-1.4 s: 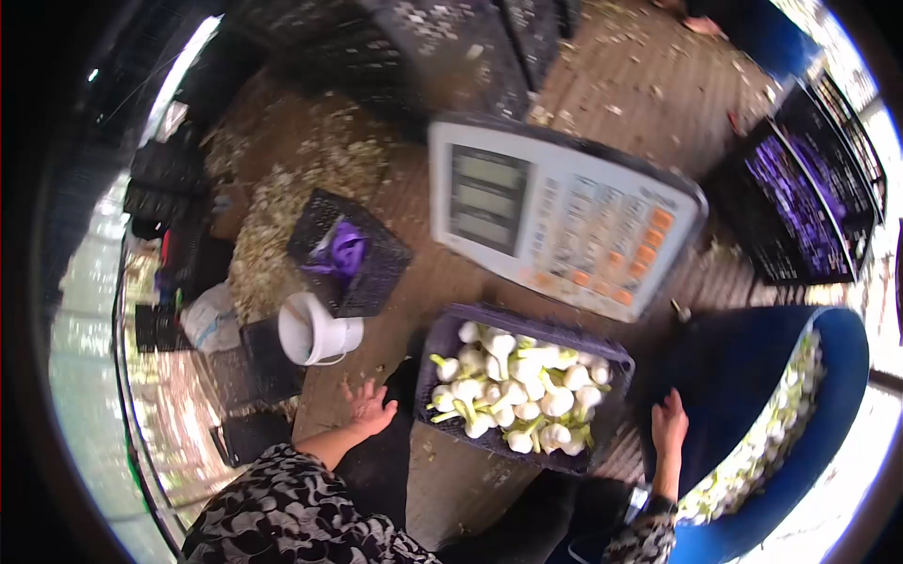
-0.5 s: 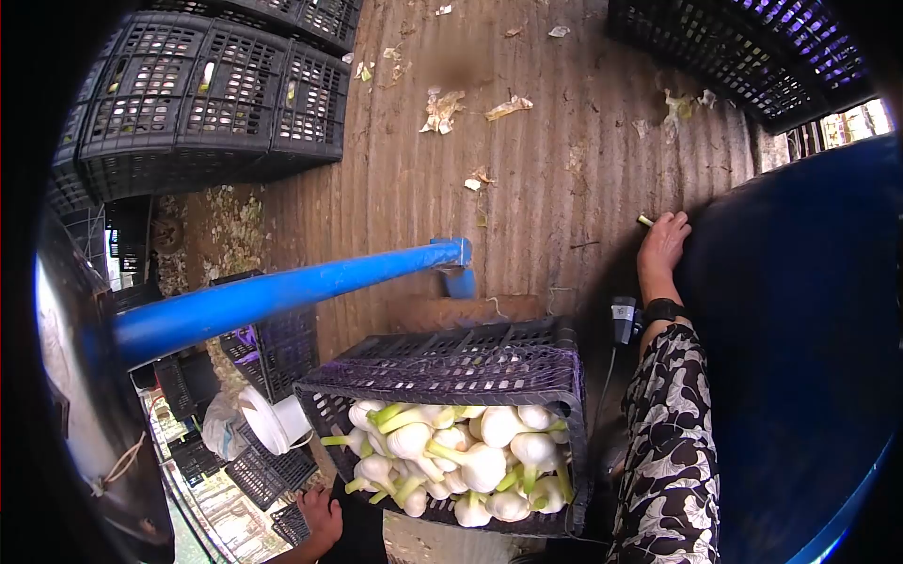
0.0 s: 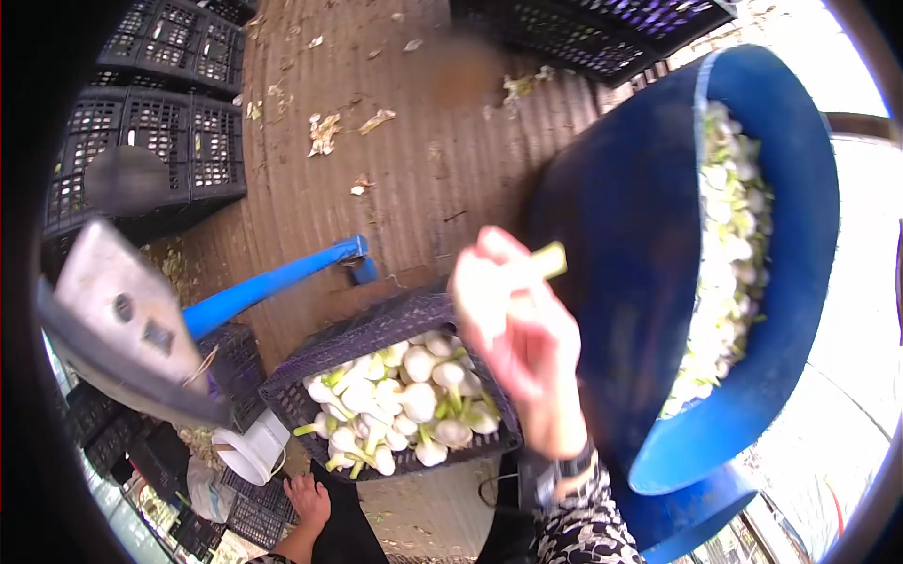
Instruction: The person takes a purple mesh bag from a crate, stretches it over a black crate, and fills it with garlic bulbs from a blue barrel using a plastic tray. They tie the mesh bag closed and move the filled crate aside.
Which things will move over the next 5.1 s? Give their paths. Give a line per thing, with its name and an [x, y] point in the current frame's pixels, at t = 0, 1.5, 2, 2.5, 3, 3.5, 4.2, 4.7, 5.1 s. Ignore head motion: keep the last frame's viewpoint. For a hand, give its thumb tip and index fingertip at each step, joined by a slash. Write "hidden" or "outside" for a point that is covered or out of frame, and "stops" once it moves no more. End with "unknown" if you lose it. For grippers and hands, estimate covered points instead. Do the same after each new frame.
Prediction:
garlic bulb with green stem: [505, 278] [330, 500] hidden hidden hidden hidden hidden hidden hidden
large garlic bulb: hidden [298, 404] [298, 404] [298, 404] [298, 404] [369, 413] [358, 407] [398, 420] [419, 402]
left hand: [321, 487]/[311, 479] [316, 392]/[317, 385] [314, 448]/[312, 444] [314, 424]/[306, 404] [340, 432]/[317, 411] [319, 417]/[316, 397] [311, 399]/[306, 384] [326, 409]/[324, 397] [328, 413]/[328, 405]
right hand: [529, 295]/[495, 248] [336, 498]/[332, 491] [310, 450]/[312, 429] [386, 474]/[390, 461] [320, 435]/[311, 409] [349, 424]/[375, 407] [375, 432]/[375, 417] [372, 429]/[386, 408] [351, 430]/[353, 411]

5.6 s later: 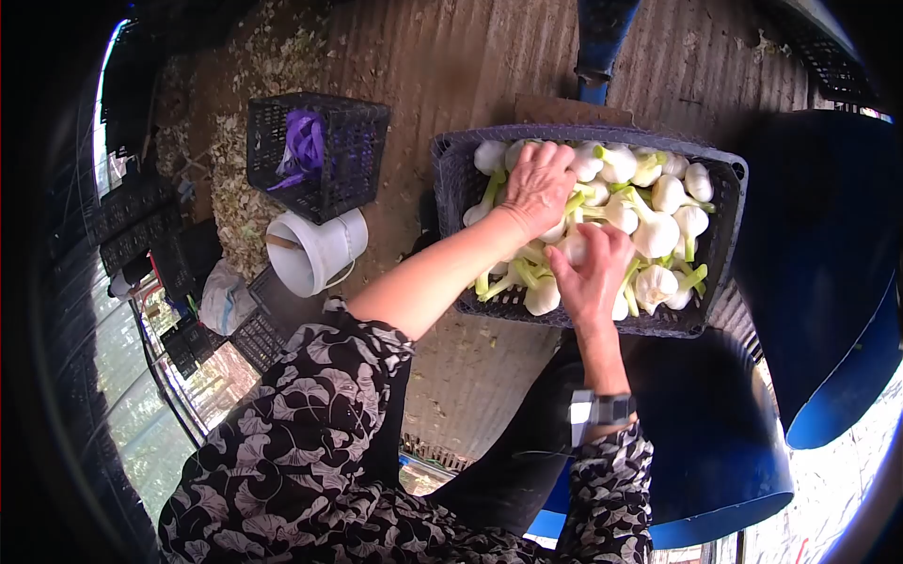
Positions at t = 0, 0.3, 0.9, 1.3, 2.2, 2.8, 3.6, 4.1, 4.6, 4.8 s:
left hand: [562, 189]/[567, 178] [537, 199]/[544, 180] [539, 234]/[528, 180] [544, 269]/[529, 193] [447, 253]/[469, 255] [444, 279]/[448, 278] [454, 266]/[457, 267] [457, 267]/[465, 271] stops
right hand: [555, 255]/[584, 223] [563, 229]/[598, 196] [628, 260]/[668, 236] [603, 297]/[636, 263] [693, 321]/[683, 301] [704, 253]/[721, 244] [663, 155]/[684, 165] [597, 167]/[607, 149] [556, 168]/[589, 140] [547, 177]/[575, 150]

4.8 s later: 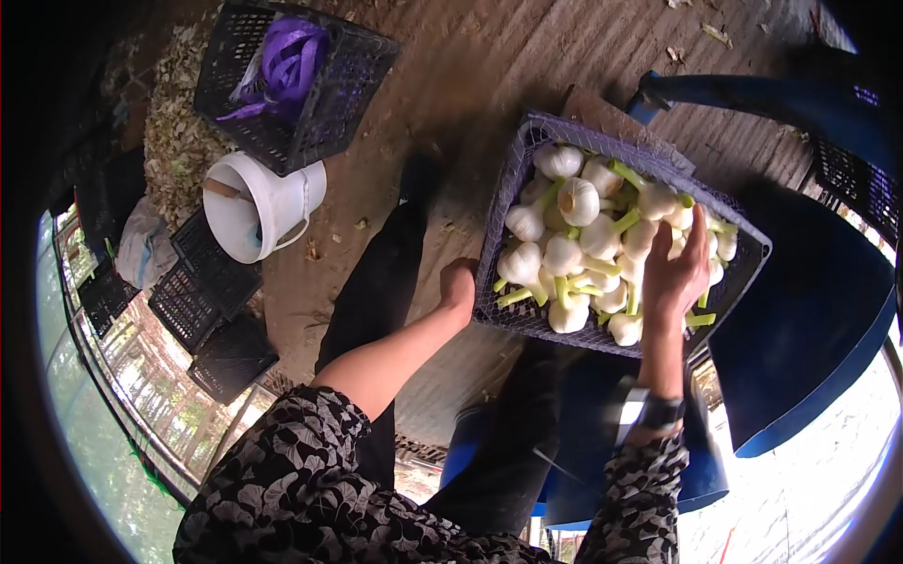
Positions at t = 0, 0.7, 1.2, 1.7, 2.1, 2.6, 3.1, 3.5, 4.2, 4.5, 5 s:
purple mesh bag: [642, 162] [641, 161] [641, 163] [645, 163] [509, 314] [577, 356] [577, 341] [582, 346] [624, 340] [634, 365] [634, 365]
garlic bulb with loose skin: hidden hidden hidden [667, 322] [667, 322] [667, 322] [667, 322] [667, 322] [671, 335] [678, 337] [680, 336]
left hand: [475, 265]/[483, 267] [475, 267]/[482, 269] [473, 263]/[484, 266] [456, 287]/[463, 285] [462, 300]/[471, 278] [522, 327]/[520, 308] [545, 292]/[560, 284] [571, 353]/[578, 345] [669, 348]/[696, 335] [664, 348]/[693, 332] [664, 347]/[693, 326]
right hand: [654, 224]/[684, 207] [663, 194]/[697, 197] [656, 206]/[683, 197] [572, 349]/[574, 341] [508, 321]/[515, 309] [588, 381]/[578, 368] [590, 355]/[579, 349] [665, 388]/[641, 371] [669, 357]/[667, 356] [690, 370]/[702, 357] [686, 360]/[687, 357]

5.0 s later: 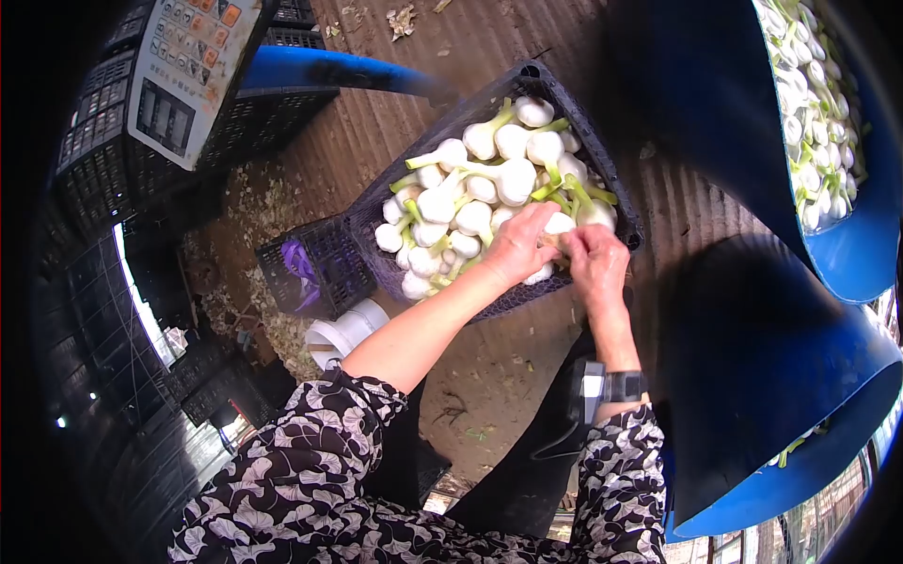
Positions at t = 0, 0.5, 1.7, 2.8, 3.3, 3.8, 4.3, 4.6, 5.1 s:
purple mesh bag: [529, 293] [529, 293] [580, 270] [478, 47] [482, 67] [483, 41] [505, 56] [513, 40] [387, 190]
left hand: [556, 252]/[555, 206] [558, 234]/[555, 185] [551, 239]/[553, 194] [457, 60]/[456, 66] [486, 70]/[471, 73] [505, 41]/[498, 50] [511, 55]/[518, 57] [518, 45]/[520, 47] [364, 244]/[352, 231]
right hand: [562, 244]/[565, 240] [658, 315]/[675, 305] [664, 243]/[651, 250] [555, 41]/[555, 48] [547, 82]/[565, 77] [565, 40]/[568, 45] [557, 68]/[564, 73] [546, 43]/[558, 48] [484, 206]/[473, 159]

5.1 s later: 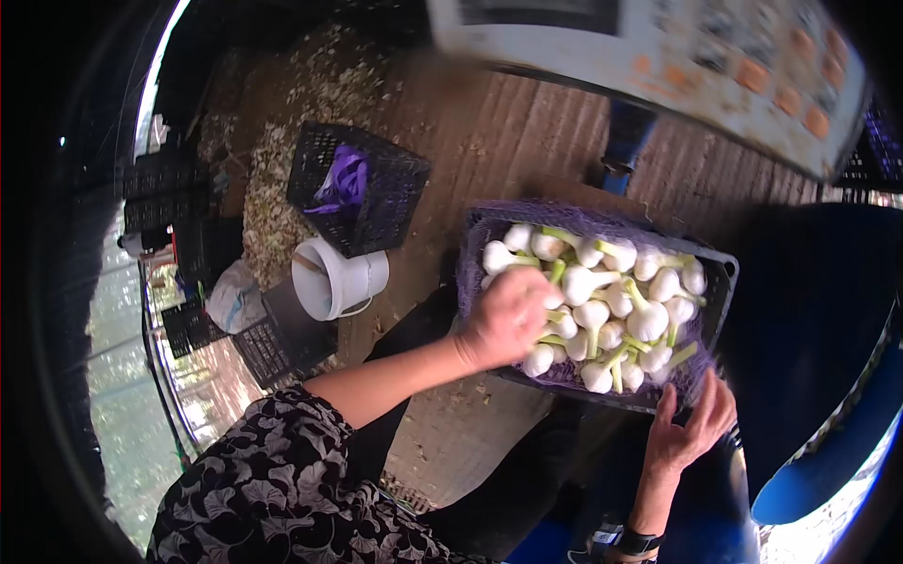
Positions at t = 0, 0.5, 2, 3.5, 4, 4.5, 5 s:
purple mesh bag: [674, 375] [499, 234] [561, 299] hidden hidden [520, 327] [587, 324]
white zip tie: hidden hidden [261, 197] [316, 172] [304, 177] [247, 183] [553, 264]
left hand: [539, 313]/[543, 298] [448, 247]/[454, 248] [392, 266]/[403, 244] [362, 191]/[374, 189] [382, 190]/[395, 184] [390, 223]/[393, 228] [426, 288]/[440, 284]
right hand: [671, 385]/[701, 364] [496, 203]/[515, 199] [294, 178]/[288, 176] [321, 190]/[323, 191] [321, 177]/[326, 178] [288, 174]/[292, 176] [579, 389]/[571, 398]

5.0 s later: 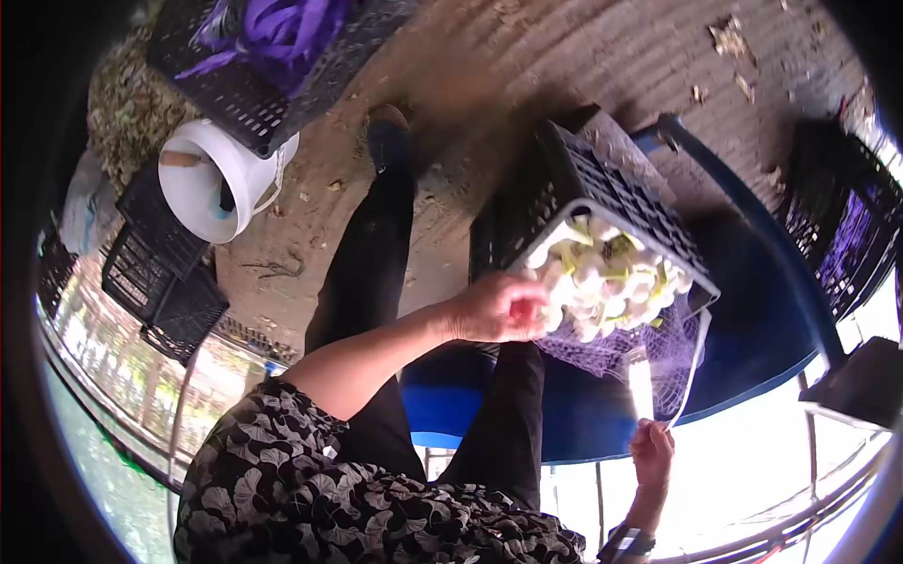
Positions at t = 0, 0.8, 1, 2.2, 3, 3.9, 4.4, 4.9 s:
purple mesh bag: [642, 345] [670, 351] [690, 358] [640, 371] [642, 354] [624, 366] [602, 382] [612, 381]
white zip tie: [693, 374] [663, 437] [663, 419] [628, 381] [657, 469] [579, 374] [665, 322] [647, 313]
left hand: [545, 338]/[548, 319] [544, 381]/[548, 377] [583, 359]/[605, 332] [602, 378]/[607, 375] [618, 365]/[621, 363] [621, 377]/[639, 374] [624, 386]/[633, 384] [628, 393]/[628, 389]
right hand: [659, 426]/[654, 431] [611, 421]/[591, 417] [626, 415]/[614, 405] [623, 378]/[646, 380] [685, 422]/[676, 413] [617, 398]/[621, 391] [596, 369]/[644, 344] [598, 379]/[618, 362]

